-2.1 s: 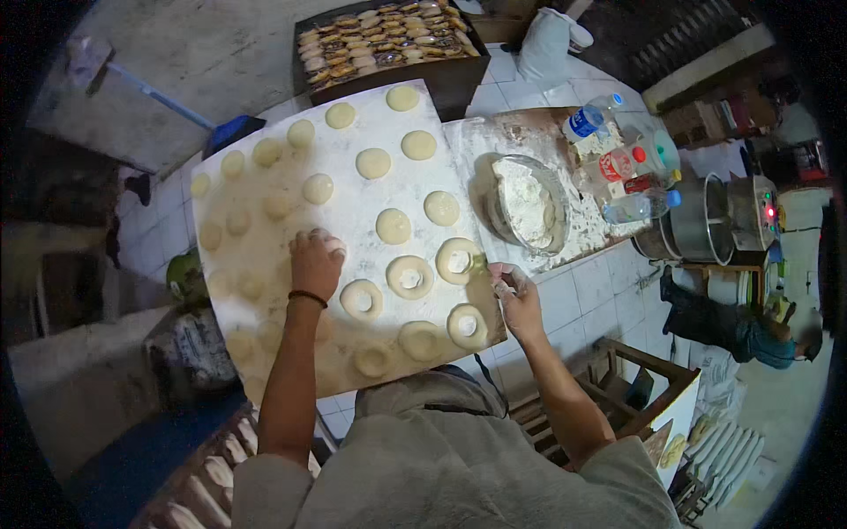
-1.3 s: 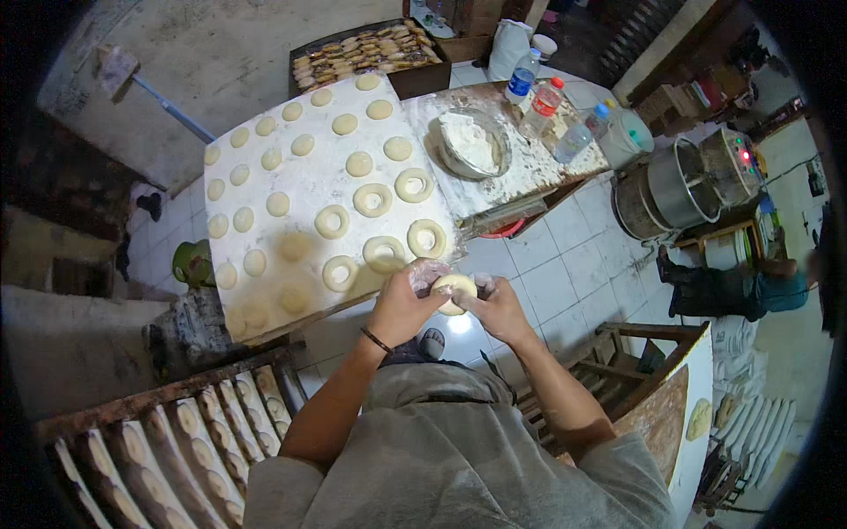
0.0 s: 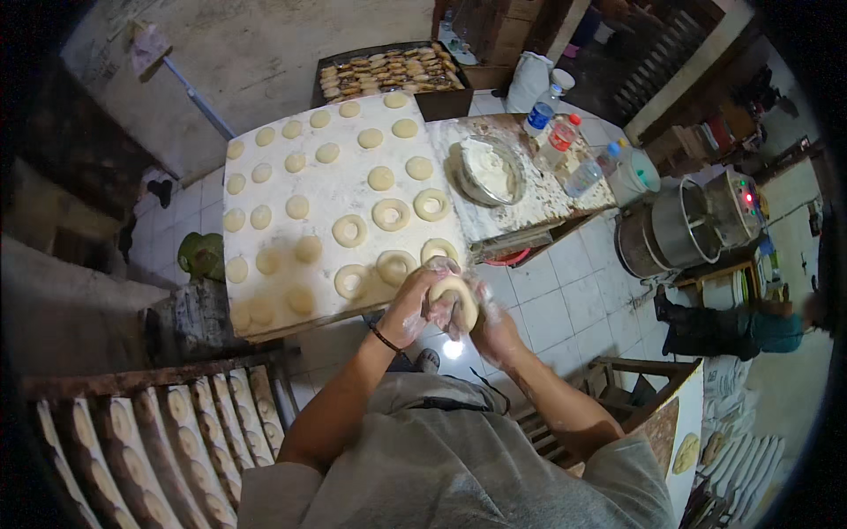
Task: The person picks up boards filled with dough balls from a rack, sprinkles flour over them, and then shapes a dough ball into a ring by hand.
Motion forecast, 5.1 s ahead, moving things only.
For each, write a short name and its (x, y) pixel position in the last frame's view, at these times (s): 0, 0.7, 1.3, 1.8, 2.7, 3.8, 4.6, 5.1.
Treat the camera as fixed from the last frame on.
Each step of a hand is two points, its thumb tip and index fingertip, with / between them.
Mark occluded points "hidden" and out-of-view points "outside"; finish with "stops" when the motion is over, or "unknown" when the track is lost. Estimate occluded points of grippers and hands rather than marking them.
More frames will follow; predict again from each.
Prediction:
pale dough piece: (453, 303) (353, 215) (331, 192) stops
pale dough piece: (381, 177) (381, 177) (375, 180) (433, 249) (483, 308) (399, 238) (372, 179) (371, 176)
pale dough piece: (418, 168) (418, 168) (418, 168) (418, 168) (418, 168) (418, 168) (413, 170) (446, 231)
left hand: (435, 270)/(449, 276) (322, 193)/(329, 194) (320, 194)/(314, 184) (420, 247)/(415, 222) (470, 287)/(479, 281) (383, 191)/(399, 188) (357, 169)/(355, 166) (433, 232)/(433, 209)
right hand: (476, 296)/(460, 308) (358, 192)/(352, 211) (375, 172)/(372, 151) (434, 253)/(431, 246) (517, 290)/(496, 285) (407, 213)/(411, 230) (409, 166)/(413, 153) (447, 237)/(444, 236)

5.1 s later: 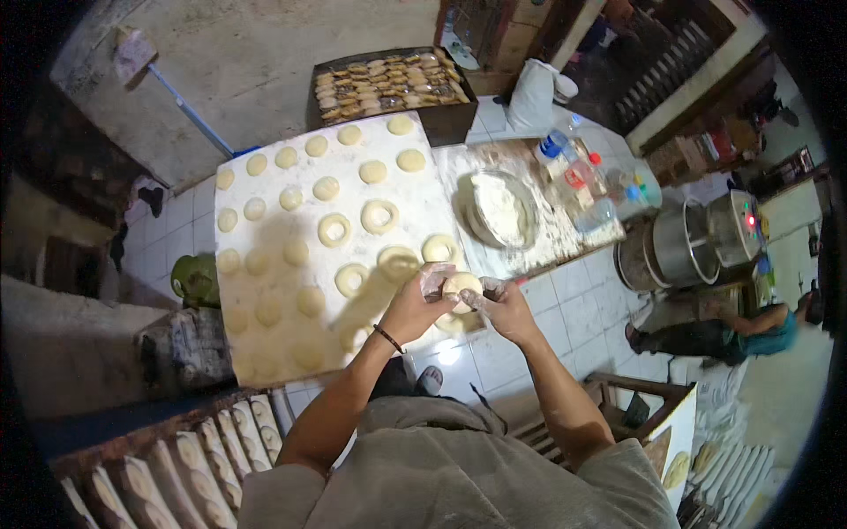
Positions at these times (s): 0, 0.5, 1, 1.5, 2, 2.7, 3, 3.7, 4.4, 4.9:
pale dough piece: (462, 290) (505, 359) (503, 378) (497, 380) (474, 340) (442, 248) (430, 210) (426, 205) stops
pale dough piece: (326, 188) (326, 188) (326, 188) (326, 188) (326, 188) (326, 188) (326, 188) (405, 229) (514, 379) (512, 395)
left hand: (450, 297)/(450, 269) (501, 357)/(513, 338) (490, 337)/(508, 337) (499, 347)/(509, 345) (471, 300)/(483, 298) (412, 223)/(424, 227) (415, 195)/(416, 194) (397, 239)/(392, 217) (503, 385)/(502, 363) (499, 381)/(508, 375)
right hand: (463, 297)/(460, 294) (512, 371)/(511, 345) (528, 368)/(520, 354) (522, 368)/(506, 380) (496, 330)/(485, 347) (462, 238)/(446, 256) (439, 216)/(438, 216) (458, 273)/(454, 264) (520, 379)/(516, 355) (535, 378)/(526, 368)

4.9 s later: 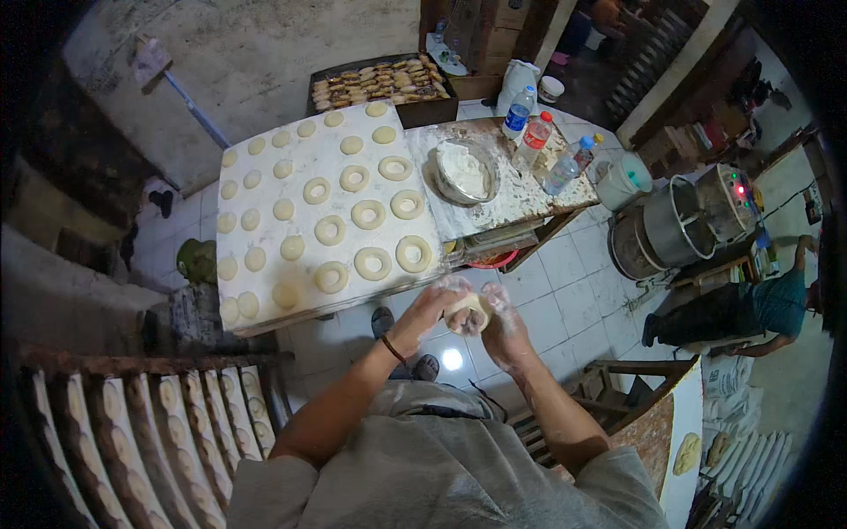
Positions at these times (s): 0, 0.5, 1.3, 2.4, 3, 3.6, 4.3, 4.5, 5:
pale dough piece: (466, 312) (450, 300) (337, 201) (315, 157) stops
pale dough piece: (351, 145) (351, 145) (351, 145) (392, 231) (448, 282) (451, 291) (407, 258) (381, 231) (346, 146)
left hand: (446, 289)/(458, 288) (433, 271)/(444, 273) (321, 172)/(326, 175) (377, 229)/(372, 208) (425, 255)/(439, 252) (427, 265)/(439, 268) (370, 218)/(386, 215) (354, 195)/(369, 193) (340, 137)/(337, 135)
right hand: (489, 295)/(483, 292) (472, 282)/(455, 304) (341, 174)/(335, 192) (389, 231)/(391, 228) (454, 304)/(457, 278) (491, 279)/(488, 262) (428, 240)/(418, 263) (398, 213)/(393, 232) (363, 138)/(367, 135)

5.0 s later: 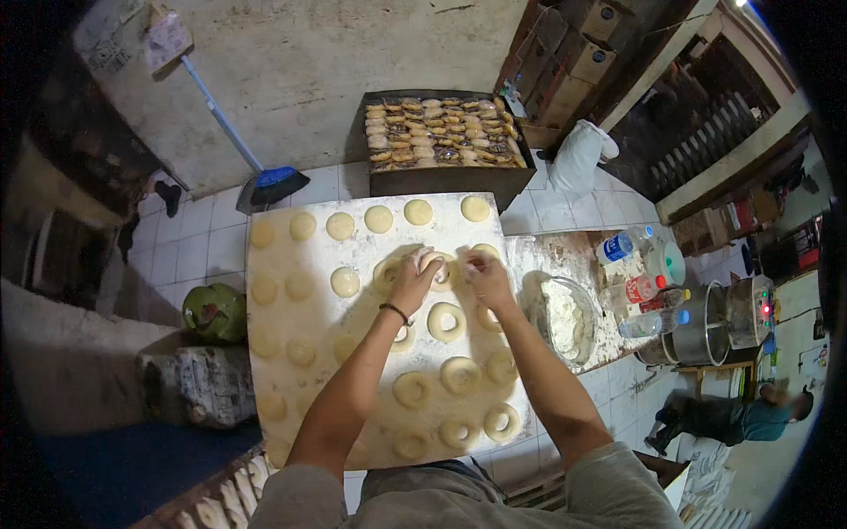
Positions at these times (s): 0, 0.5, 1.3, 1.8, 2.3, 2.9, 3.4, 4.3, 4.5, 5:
pale dough piece: (486, 257) (487, 328) (529, 497) (542, 513) (534, 519) (556, 515) (547, 490) (485, 266) stops
pale dough piece: (475, 208) (475, 208) (475, 208) (475, 208) (475, 208) (475, 208) (475, 208) (475, 208) (477, 214) (556, 405)
left hand: (436, 266)/(426, 250) (477, 336)/(476, 306) (522, 498)/(535, 479) (532, 515)/(542, 496) (534, 512)/(543, 499) (542, 510)/(549, 506) (540, 482)/(547, 476) (472, 232)/(459, 223) (473, 213)/(463, 202) (547, 408)/(544, 384)
right hand: (461, 265)/(464, 258) (490, 328)/(491, 315) (539, 498)/(537, 475) (540, 515)/(551, 491) (547, 515)/(543, 498) (590, 491)/(561, 507) (573, 462)/(547, 478) (510, 276)/(509, 268) (528, 335)/(525, 330) (551, 405)/(543, 399)

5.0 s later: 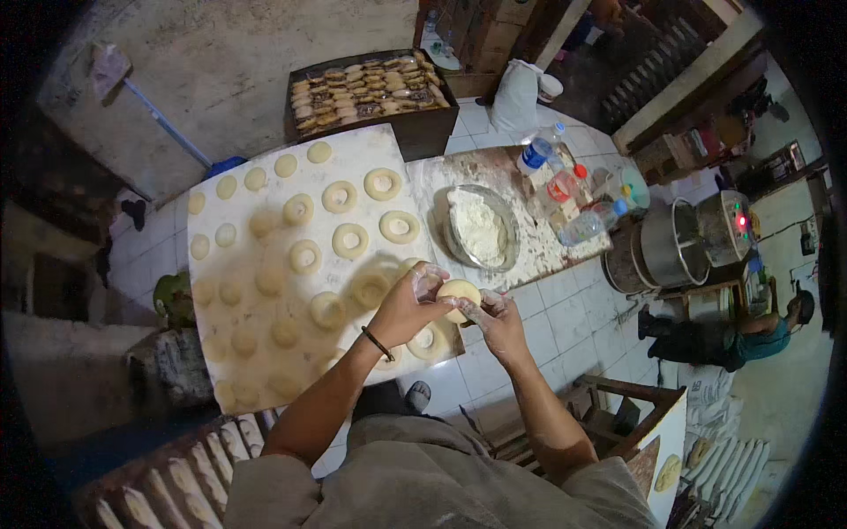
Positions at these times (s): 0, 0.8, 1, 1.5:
pale dough piece: (458, 299) (496, 431) (495, 445) (496, 458)
left hand: (449, 304)/(443, 279) (481, 407)/(493, 396) (489, 429)/(499, 414) (497, 443)/(505, 431)
right hand: (460, 304)/(455, 301) (516, 410)/(504, 402) (517, 411)/(503, 406) (515, 421)/(494, 433)

